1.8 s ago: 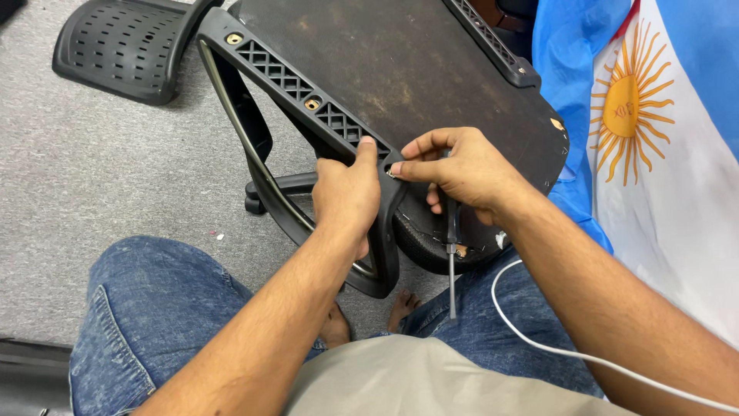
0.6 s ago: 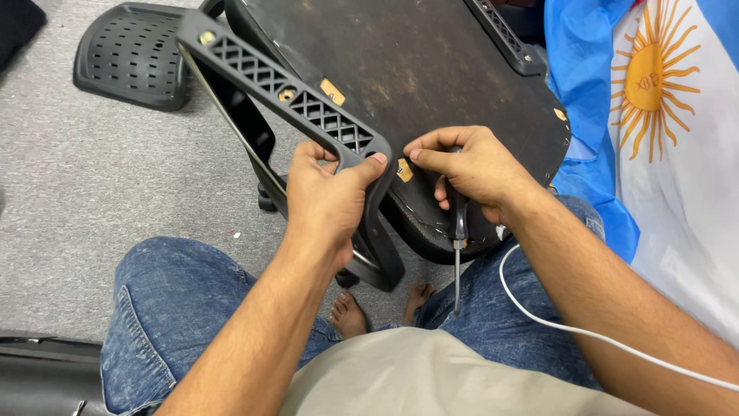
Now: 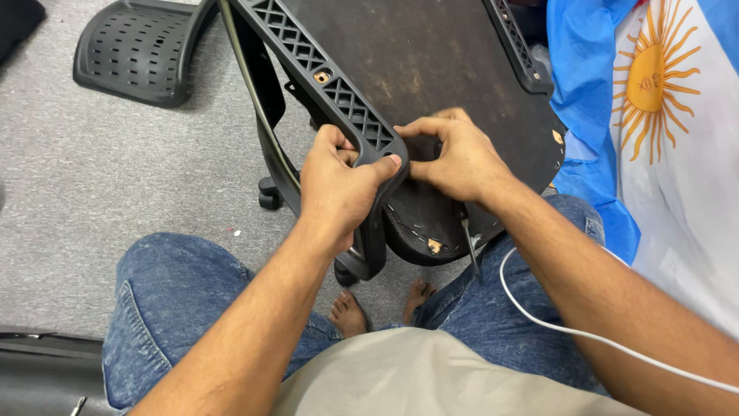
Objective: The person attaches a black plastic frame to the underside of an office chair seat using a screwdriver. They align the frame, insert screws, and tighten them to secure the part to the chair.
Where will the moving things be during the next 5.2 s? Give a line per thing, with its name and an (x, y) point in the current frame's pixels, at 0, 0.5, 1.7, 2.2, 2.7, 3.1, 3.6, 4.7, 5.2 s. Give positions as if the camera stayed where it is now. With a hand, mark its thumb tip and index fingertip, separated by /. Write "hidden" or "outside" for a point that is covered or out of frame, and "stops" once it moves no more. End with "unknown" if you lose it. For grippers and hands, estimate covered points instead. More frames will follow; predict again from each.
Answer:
black plastic armrest frame: (321, 80) (324, 84) (322, 67) (308, 119) (283, 137) (258, 133) (260, 137) (291, 161) (298, 151)
black-handled screwdriver: (464, 217) (469, 188) (565, 175) (574, 158) (560, 148) (518, 196) (522, 232) (454, 287) hidden
black office chair seat: (421, 81) (421, 81) (440, 91) (402, 104) (381, 102) (350, 93) (353, 90) (336, 90) (333, 93)
left hand: (398, 157)/(365, 143) (392, 164)/(342, 149) (380, 144)/(349, 157) (389, 184)/(370, 189) (379, 189)/(365, 194) (359, 177)/(352, 186) (358, 172)/(352, 180) (357, 153)/(358, 166) (316, 144)/(340, 155)
right hand: (400, 165)/(395, 125) (414, 136)/(384, 98) (554, 130)/(560, 145) (554, 107)/(565, 121) (525, 71)/(538, 71) (501, 124)/(506, 143) (478, 161)/(484, 186) (369, 228)/(407, 153) (354, 197)/(380, 150)

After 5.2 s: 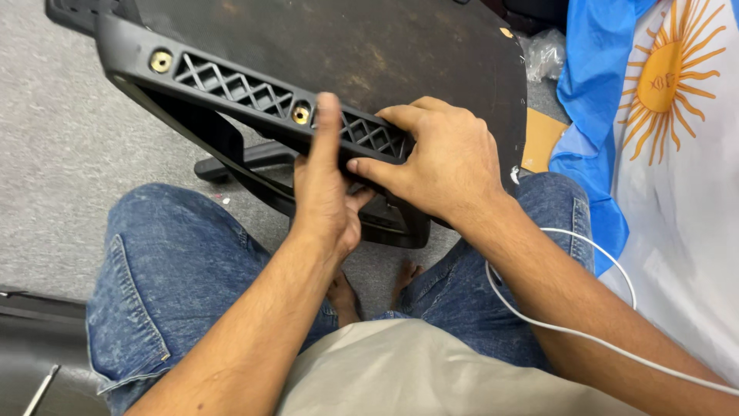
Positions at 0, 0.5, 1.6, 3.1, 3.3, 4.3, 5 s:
black plastic armrest frame: (300, 117) (295, 99) (304, 127) (255, 86) (245, 78) (384, 127) (385, 165)
black-handled screwdriver: hidden hidden hidden (446, 217) (438, 202) hidden hidden
black office chair seat: (341, 55) (359, 52) (369, 65) (313, 56) (310, 46) (419, 59) (412, 73)
left hand: (320, 109)/(343, 125) (316, 143)/(343, 141) (360, 129)/(363, 132) (218, 129)/(255, 106) (211, 114)/(250, 95) (347, 104)/(376, 102) (344, 145)/(364, 143)
right hand: (358, 169)/(387, 121) (355, 157)/(389, 114) (354, 183)/(381, 149) (304, 163)/(341, 133) (298, 153)/(336, 136) (414, 176)/(453, 127) (413, 207)/(434, 173)

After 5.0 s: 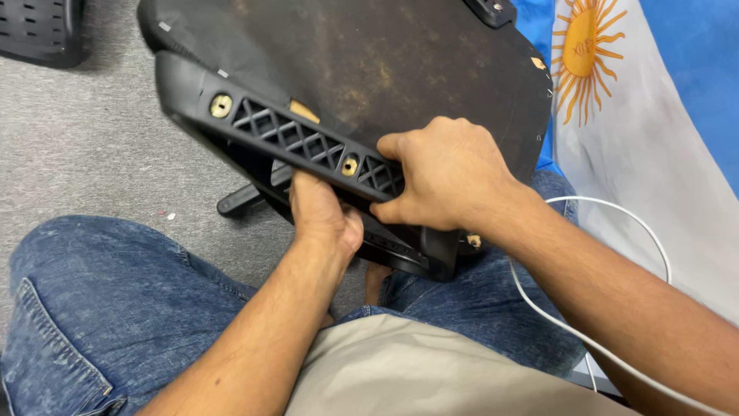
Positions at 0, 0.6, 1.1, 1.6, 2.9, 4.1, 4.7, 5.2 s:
black plastic armrest frame: (349, 169) (293, 166) (278, 165) (281, 162) (310, 174) (339, 154) (342, 159) (359, 157)
black-handled screwdriver: hidden hidden hidden hidden hidden (471, 263) (422, 260) (425, 262)
black office chair seat: (369, 72) (319, 79) (321, 87) (317, 84) (319, 62) (337, 91) (331, 112) (364, 104)
left hand: (305, 148)/(326, 146) (287, 173)/(314, 176) (276, 173)/(296, 175) (258, 212)/(310, 209) (158, 99)/(164, 118) (137, 92)/(148, 128) (121, 150)/(111, 128) (298, 193)/(258, 132)
right hand: (380, 210)/(398, 174) (324, 213)/(354, 179) (282, 210)/(345, 174) (289, 198)/(337, 162) (332, 204)/(358, 158) (386, 206)/(397, 234) (400, 155)/(358, 198) (392, 171)/(361, 190)

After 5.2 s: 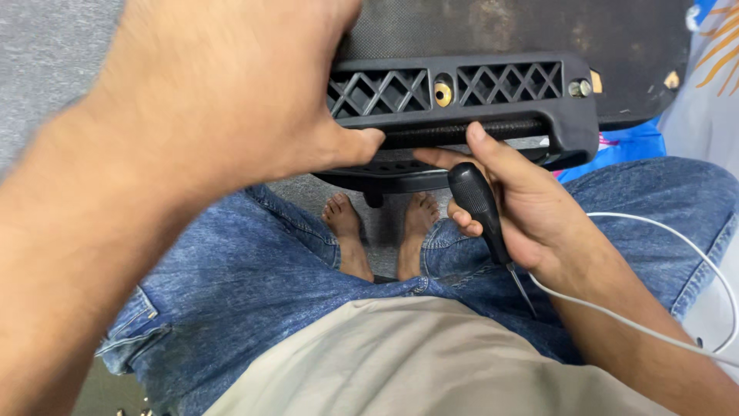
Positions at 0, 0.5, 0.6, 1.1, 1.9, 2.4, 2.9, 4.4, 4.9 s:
black plastic armrest frame: (442, 96) (460, 94) (464, 92) (465, 78) (471, 80) (476, 95) (452, 106) (463, 73) (462, 40)
black-handled screwdriver: (494, 240) (475, 231) (476, 231) (481, 229) (484, 221) (465, 241) (675, 220) (591, 193) (592, 193)
black office chair seat: (450, 25) (450, 25) (450, 25) (450, 25) (450, 25) (450, 25) (450, 25) outside outside
left hand: (360, 132)/(322, 40) (402, 140)/(349, 58) (403, 140)/(348, 59) (414, 116)/(336, 56) (430, 129)/(359, 65) (430, 150)/(377, 65) (404, 156)/(353, 64) (278, 109)/(247, 13) (265, 52)/outside
right hand: (479, 121)/(428, 139) (483, 127)/(444, 131) (485, 127)/(444, 128) (488, 126)/(449, 128) (502, 112)/(465, 121) (390, 201)/(382, 192) (718, 78)/(708, 103) (655, 86)/(622, 106) (648, 83)/(622, 103)

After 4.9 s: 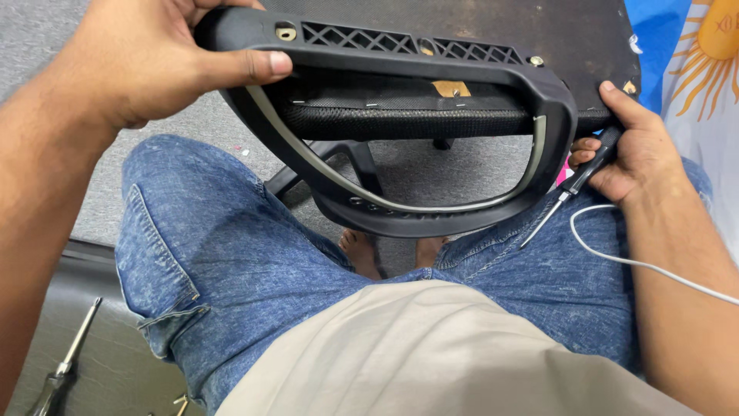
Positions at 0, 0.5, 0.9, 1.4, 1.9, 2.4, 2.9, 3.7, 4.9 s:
black plastic armrest frame: (426, 53) (423, 69) (424, 83) (401, 84) (396, 79) (399, 85) (392, 83) (388, 90) (486, 145)
black-handled screwdriver: (575, 185) (572, 185) (570, 186) (551, 188) (544, 191) (535, 198) (554, 198) (462, 214) (508, 224)
black office chair seat: (433, 16) (435, 10) (427, 15) (416, 11) (420, 16) (408, 7) outside outside (404, 12)
left hand: (281, 73)/(273, 27) (278, 99)/(269, 43) (303, 120)/(295, 42) (415, 116)/(387, 64) (411, 108)/(390, 61) (406, 110)/(396, 55) (400, 108)/(388, 52) (393, 122)/(382, 53) (343, 54)/(339, 45)
right hand: (606, 84)/(588, 103) (599, 86)/(590, 108) (599, 88)/(584, 107) (579, 92)/(569, 108) (569, 96)/(559, 109) (544, 104)/(536, 122) (578, 102)/(572, 125) (474, 96)/(438, 125) (518, 113)/(525, 145)

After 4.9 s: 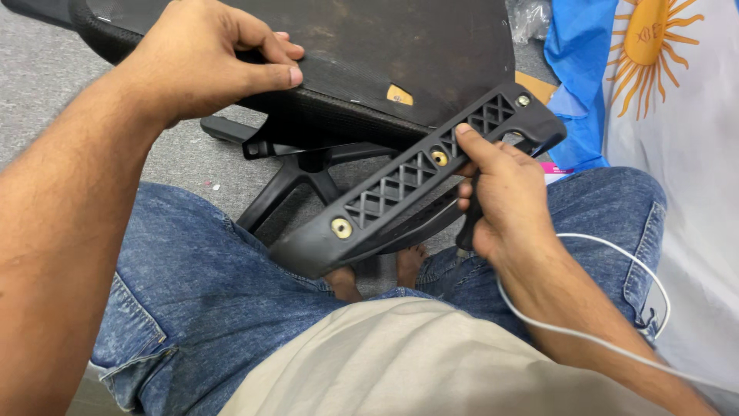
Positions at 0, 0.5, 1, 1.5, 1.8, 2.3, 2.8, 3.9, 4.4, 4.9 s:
black plastic armrest frame: (439, 159) (506, 151) (570, 109) (545, 96) (491, 109) (459, 118) (554, 87) (562, 109) (500, 106) (432, 141)
black-handled screwdriver: (466, 233) (538, 214) (620, 147) (574, 168) (515, 194) (477, 207) (589, 155) (604, 139) (540, 160) (464, 216)
black office chair seat: (346, 40) (339, 46) (328, 39) (328, 39) (328, 39) (328, 39) (328, 39) (298, 58) (304, 58) (295, 62)
left hand: (292, 81)/(289, 73) (289, 84)/(289, 53) (280, 72)/(278, 46) (281, 66)/(276, 43) (280, 72)/(273, 50) (283, 83)/(283, 63) (280, 81)/(282, 60) (224, 77)/(220, 74) (225, 78)/(221, 30) (261, 116)/(229, 40)
right hand: (465, 128)/(475, 157) (523, 116)/(533, 136) (566, 65)/(559, 77) (564, 57)/(568, 76) (522, 80)/(521, 101) (494, 97)/(485, 116) (573, 39)/(582, 61) (549, 59)/(540, 66) (507, 49)/(510, 76) (484, 106)/(470, 127)

